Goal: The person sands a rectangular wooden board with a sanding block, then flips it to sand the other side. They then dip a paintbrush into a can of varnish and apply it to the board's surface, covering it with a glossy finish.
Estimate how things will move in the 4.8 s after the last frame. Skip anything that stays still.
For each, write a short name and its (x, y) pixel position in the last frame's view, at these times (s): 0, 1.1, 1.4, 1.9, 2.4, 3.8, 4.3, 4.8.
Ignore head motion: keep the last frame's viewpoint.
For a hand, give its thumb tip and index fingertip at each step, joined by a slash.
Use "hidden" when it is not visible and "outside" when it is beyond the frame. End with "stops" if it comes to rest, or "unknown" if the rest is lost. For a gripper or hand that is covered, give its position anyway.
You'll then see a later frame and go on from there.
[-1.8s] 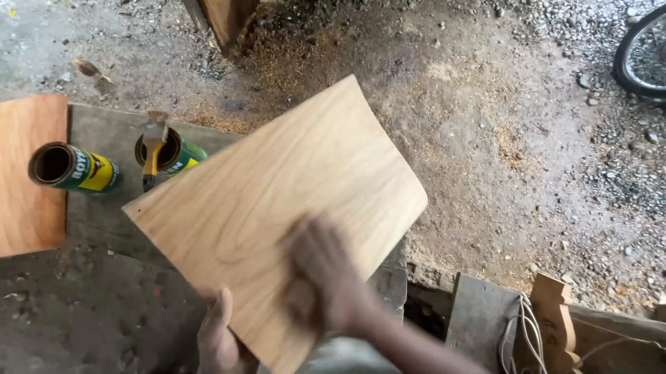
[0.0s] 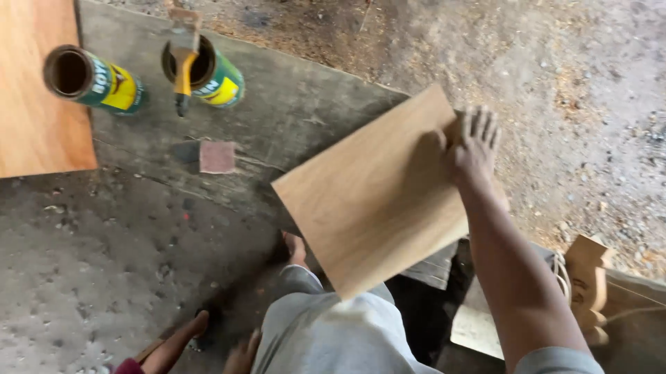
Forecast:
pale rectangular wooden board: (385, 192) (381, 206) stops
left hand: (250, 318)/(241, 320) (197, 170)/(246, 178) (256, 77)/(309, 92) (417, 166)/(424, 127) (418, 155)/(430, 121) (344, 182)/(364, 184) (233, 200)/(243, 202) (108, 99)/(45, 92)
right hand: (435, 136)/(460, 111) (451, 240)/(469, 241) (327, 175)/(338, 139) (427, 206)/(448, 186) (440, 211)/(447, 191) (328, 217)/(324, 193) (227, 213)/(225, 195) (196, 67)/(184, 64)

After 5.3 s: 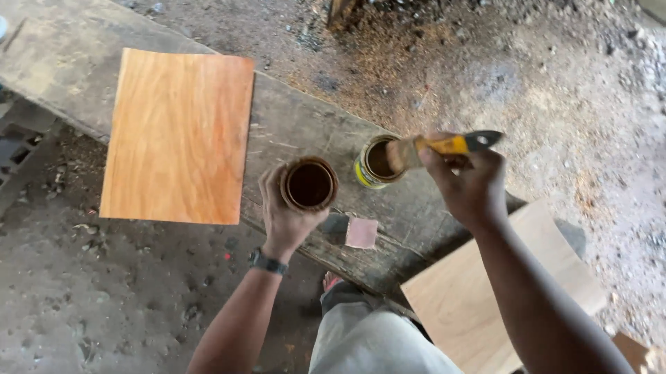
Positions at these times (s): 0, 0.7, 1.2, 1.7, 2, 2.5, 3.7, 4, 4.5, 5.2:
green and yellow varnish can with brown-stained rim: (308, 186) (385, 257) (408, 264) (412, 271) (412, 265) (418, 279) (400, 271) (398, 258) (406, 274) (418, 288)
paintbrush with yellow and black handle: (442, 146) (569, 307) (564, 330) (552, 325) (551, 325) (542, 338) (573, 353) (578, 348) (575, 353) (495, 326)
left hand: (328, 193)/(287, 166) (399, 270)/(387, 230) (418, 273)/(414, 239) (429, 284)/(416, 239) (428, 284)/(413, 234) (439, 300)/(424, 254) (415, 284)/(397, 239) (418, 285)/(397, 237) (417, 300)/(407, 251) (435, 319)/(425, 265)
right hand: (420, 156)/(431, 144) (535, 297)/(549, 286) (532, 315)/(544, 309) (514, 310)/(529, 304) (514, 313)/(529, 308) (501, 321)/(514, 311) (538, 336)/(548, 330) (538, 336)/(548, 329) (536, 339)/(544, 333) (462, 316)/(474, 307)

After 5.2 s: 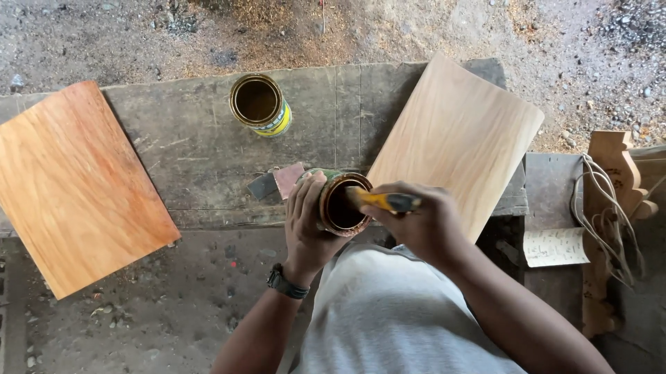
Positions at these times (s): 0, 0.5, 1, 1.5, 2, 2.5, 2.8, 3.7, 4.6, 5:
pale rectangular wooden board: (455, 156) (455, 156) (455, 156) (455, 156) (455, 156) (455, 156) (455, 156) (471, 156) (455, 158) (487, 150)
green and yellow varnish can with brown-stained rim: (342, 203) (343, 201) (358, 195) (376, 197) (361, 190) (331, 159) (316, 156) (334, 153) stops
paintbrush with yellow and black handle: (380, 199) (369, 194) (432, 182) (427, 209) (453, 182) (493, 164) (603, 145) (549, 181) (578, 131) (560, 156)
left hand: (369, 220)/(326, 180) (369, 219)/(332, 178) (376, 218)/(341, 171) (385, 223)/(364, 170) (371, 217)/(344, 166) (351, 175)/(317, 153) (343, 166)/(293, 151) (408, 223)/(403, 245) (420, 237)/(409, 254) (453, 243)/(434, 253)
right hand: (371, 206)/(375, 193) (363, 200)/(367, 193) (436, 179)/(435, 175) (418, 218)/(412, 206) (442, 191)/(438, 179) (503, 159)/(492, 153) (585, 143)/(587, 130) (542, 181)/(539, 170) (567, 135)/(571, 121) (563, 161)/(553, 153)

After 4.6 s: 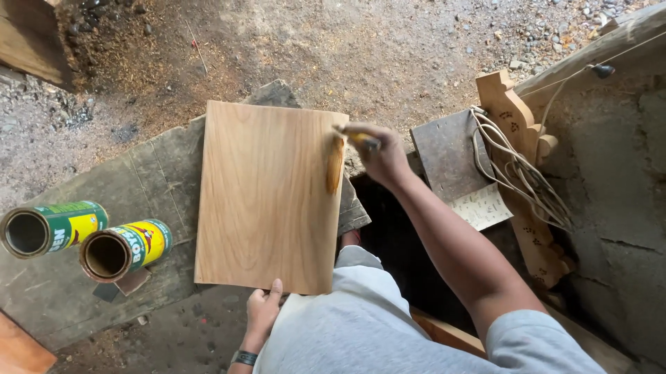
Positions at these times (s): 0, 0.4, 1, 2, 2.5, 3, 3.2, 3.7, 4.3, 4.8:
pale rectangular wooden board: (271, 197) (275, 190) (276, 188) (275, 188) (272, 188) (271, 187) (272, 186) (276, 187) stops
paintbrush with yellow and black handle: (357, 137) (351, 168) (358, 148) (339, 158) (332, 195) (339, 66) (336, 78) (341, 66) (363, 111) (364, 129)
left hand: (279, 279)/(277, 298) (301, 280)/(277, 301) (299, 256)/(256, 204) stops
right hand: (350, 144)/(343, 132) (357, 172)/(340, 169) (349, 156)/(340, 149) (339, 153)/(327, 148) (333, 186)/(324, 189) (334, 76)/(328, 71) (329, 88)/(325, 79) (335, 76)/(330, 69) (355, 114)/(354, 105) (355, 129)/(354, 122)

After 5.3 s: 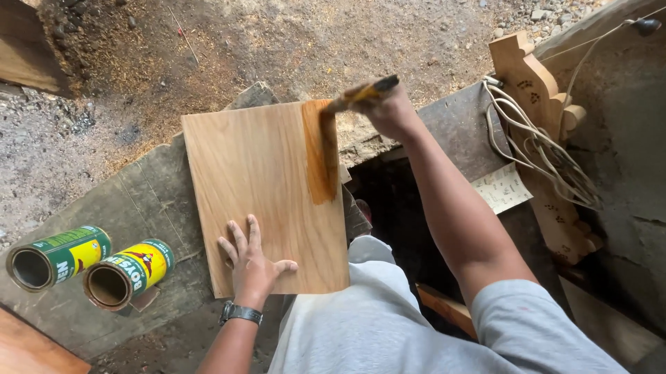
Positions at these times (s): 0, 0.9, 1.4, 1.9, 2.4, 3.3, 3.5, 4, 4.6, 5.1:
pale rectangular wooden board: (268, 198) (269, 201) (278, 186) (279, 179) (275, 178) stops
paintbrush with yellow and black handle: (359, 96) (388, 129) (370, 114) (385, 153) (392, 227) (388, 167) (366, 156) (406, 273) (412, 254) (394, 233)
left hand: (297, 264)/(247, 216) (282, 295)/(286, 245) (327, 269)/(293, 217) (317, 261)/(272, 204) stops
right hand: (348, 104)/(344, 102) (373, 135)/(374, 123) (360, 108)/(355, 105) (368, 149)/(364, 149) (375, 223)/(373, 227) (372, 167)/(369, 173) (356, 154)/(353, 153) (393, 268)/(390, 261) (397, 251)/(395, 251) (378, 231)/(382, 238)

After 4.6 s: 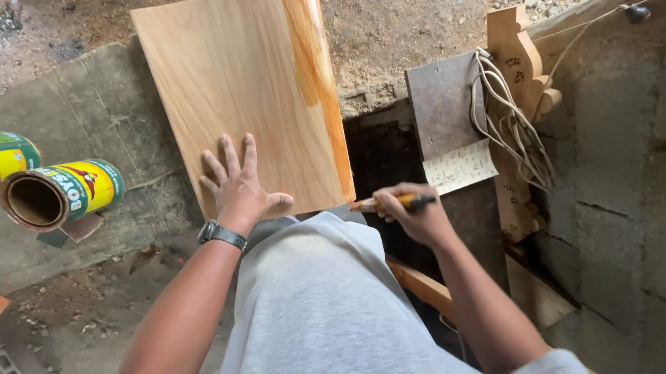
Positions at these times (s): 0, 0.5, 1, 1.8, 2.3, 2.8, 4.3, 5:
paintbrush with yellow and black handle: (392, 203) (376, 180) (359, 53) (395, 192) (390, 203) (366, 59) outside (356, 17)
right hand: (377, 198)/(374, 199) (361, 176)/(363, 185) (347, 44)/(346, 62) (376, 190)/(374, 187) (378, 197)/(374, 201) (351, 54)/(353, 64) outside (336, 5)/outside

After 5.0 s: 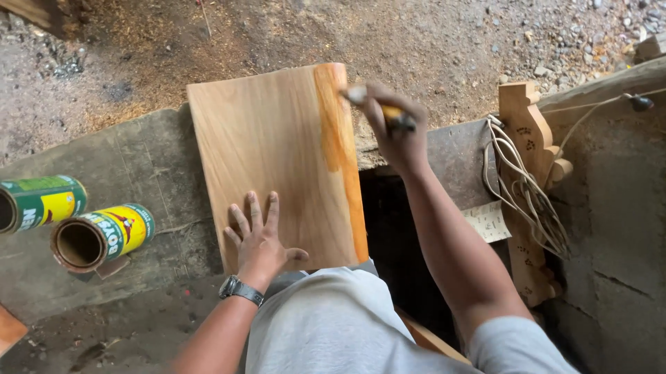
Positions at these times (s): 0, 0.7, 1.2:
paintbrush with yellow and black handle: (378, 108) (338, 81) (361, 261)
right hand: (361, 99)/(357, 93) (332, 85)/(327, 79) (344, 258)/(346, 264)

